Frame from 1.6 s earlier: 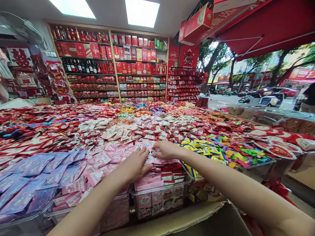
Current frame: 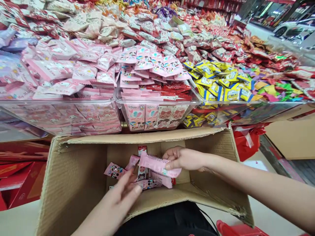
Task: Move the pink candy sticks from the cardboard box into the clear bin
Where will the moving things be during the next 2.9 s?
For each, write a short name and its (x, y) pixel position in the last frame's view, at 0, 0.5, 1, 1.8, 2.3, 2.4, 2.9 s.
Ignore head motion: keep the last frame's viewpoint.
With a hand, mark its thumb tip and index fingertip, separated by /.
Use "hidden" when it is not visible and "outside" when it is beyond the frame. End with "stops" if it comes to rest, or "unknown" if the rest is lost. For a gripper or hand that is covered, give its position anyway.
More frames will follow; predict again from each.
pink cartoon candy stick packet: (159, 165) (157, 165) (160, 128) (151, 131) (152, 128) (154, 119) (139, 77)
right hand: (165, 171)/(163, 165) (165, 171)/(164, 170) (194, 142)/(189, 120) (175, 126)/(172, 126) (170, 131)/(170, 120) (173, 126)/(175, 112) (159, 89)/(155, 87)

